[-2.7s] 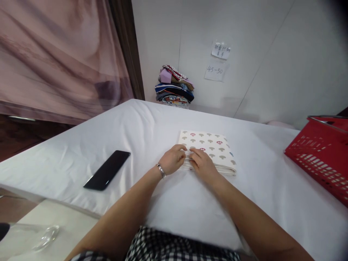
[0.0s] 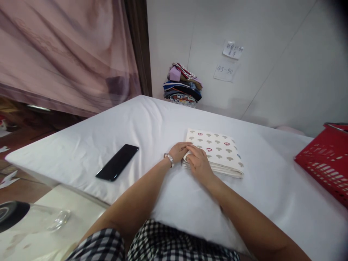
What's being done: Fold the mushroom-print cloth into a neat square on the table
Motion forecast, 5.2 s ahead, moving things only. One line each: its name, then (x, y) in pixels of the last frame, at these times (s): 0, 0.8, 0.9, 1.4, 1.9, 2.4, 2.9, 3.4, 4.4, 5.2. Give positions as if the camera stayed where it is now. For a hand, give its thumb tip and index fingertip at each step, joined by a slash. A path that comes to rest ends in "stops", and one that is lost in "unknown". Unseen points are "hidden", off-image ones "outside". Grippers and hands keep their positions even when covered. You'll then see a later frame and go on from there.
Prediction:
left hand: (190, 147)/(194, 145) (189, 148)/(191, 147) (190, 149)/(190, 149) (189, 157)/(189, 160) (192, 160)/(192, 158) (192, 161)/(193, 158) (191, 158)/(196, 161) (195, 160)/(195, 162) (196, 160)/(199, 159) (197, 161)/(197, 163)
right hand: (190, 159)/(186, 161) (195, 159)/(189, 156) (200, 157)/(194, 155) (203, 159)/(200, 163) (204, 162)/(198, 162) (205, 161)/(198, 161) (207, 162)/(202, 164) (204, 162)/(200, 164) (203, 161)/(200, 160) (237, 176)/(231, 168)

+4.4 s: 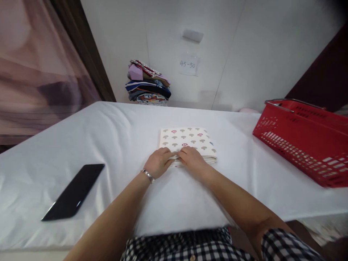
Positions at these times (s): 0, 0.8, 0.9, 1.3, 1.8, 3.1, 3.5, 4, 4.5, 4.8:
left hand: (173, 159)/(175, 158) (173, 161)/(174, 162) (174, 160)/(174, 162) (174, 161)/(174, 159) (174, 160)/(174, 160) (210, 156)/(213, 157) (213, 156)/(213, 157) (218, 157)/(218, 158) (215, 155)/(215, 155) (212, 156)/(212, 154)
right hand: (180, 158)/(177, 158) (212, 163)/(207, 157) (218, 162)/(213, 156) (216, 159)/(213, 153) (217, 159)/(212, 155) (217, 155)/(213, 154) (217, 155)/(215, 152) (217, 155)/(216, 153) (218, 157)/(216, 156) (215, 161)/(214, 157)

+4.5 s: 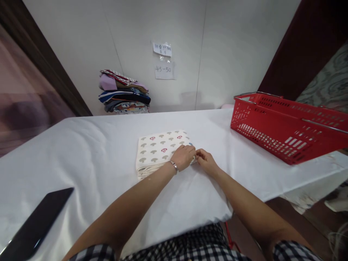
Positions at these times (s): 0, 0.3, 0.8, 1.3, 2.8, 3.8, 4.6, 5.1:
left hand: (193, 156)/(194, 155) (191, 157)/(191, 154) (192, 156)/(192, 154) (194, 157)/(191, 154) (162, 152)/(158, 146) (160, 153)/(157, 147) (160, 154)/(158, 148) (147, 151)/(139, 146)
right hand: (196, 157)/(195, 156) (194, 161)/(193, 157) (194, 161)/(193, 157) (192, 159)/(193, 158) (199, 159)/(199, 158) (182, 161)/(183, 147) (173, 143)/(177, 135) (178, 140)/(179, 134)

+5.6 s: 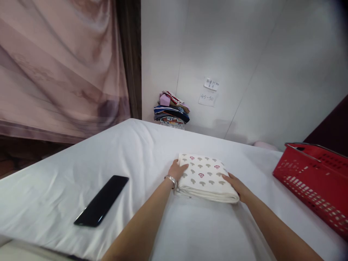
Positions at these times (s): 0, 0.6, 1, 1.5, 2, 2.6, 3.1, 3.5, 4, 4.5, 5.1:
mushroom-print cloth: (205, 175) (189, 163) (188, 163) (189, 164) (194, 169) (192, 169) (191, 169) (191, 170) (192, 170) (192, 170) (204, 176)
left hand: (187, 165)/(178, 160) (175, 161)/(165, 153) (176, 163)/(165, 152) (174, 166)/(162, 160) (175, 179)/(166, 170) (185, 177)/(183, 167) (185, 178)/(181, 168) (185, 179)/(181, 168) (185, 179)/(181, 168) (185, 179)/(181, 169) (213, 221)/(216, 204)
right hand: (223, 175)/(223, 171) (211, 166)/(214, 165) (212, 171)/(214, 166) (212, 172)/(214, 167) (218, 175)/(219, 169) (206, 183)/(205, 172) (193, 163)/(193, 153) (182, 162)/(183, 154) (198, 158)/(200, 151) (203, 162)/(208, 161) (208, 158)/(210, 153)

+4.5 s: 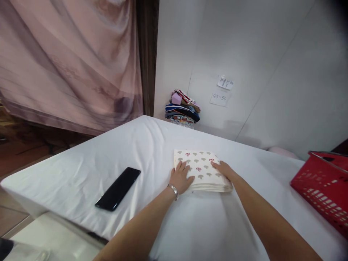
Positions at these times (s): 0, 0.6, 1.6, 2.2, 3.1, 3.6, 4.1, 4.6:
mushroom-print cloth: (200, 169) (213, 176) (212, 180) (212, 178) (217, 175) (216, 175) stops
left hand: (193, 177)/(190, 167) (220, 223)/(224, 206) (193, 175)/(191, 166) (194, 174)/(191, 167) (198, 178)/(193, 182) (198, 178)/(193, 182) (199, 180)/(199, 174) (204, 188)/(207, 182)
right hand: (212, 163)/(217, 162) (217, 159)/(220, 154) (203, 158)/(205, 152) (229, 168)/(231, 163) (232, 169)/(240, 162) (231, 171)/(235, 176) (233, 172)/(235, 174) (204, 159)/(206, 153)

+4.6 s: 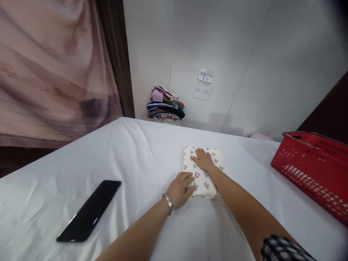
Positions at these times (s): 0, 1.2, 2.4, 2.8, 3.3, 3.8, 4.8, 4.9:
mushroom-print cloth: (204, 170) (207, 170) (204, 172) (195, 173) (193, 170) (194, 170) (199, 177) (199, 178)
right hand: (192, 156)/(194, 150) (209, 172)/(208, 166) (222, 190)/(220, 177) (225, 193)/(219, 189) (226, 166)/(224, 166) (221, 166)/(219, 166) (227, 181)/(228, 181) (228, 179)/(226, 177)

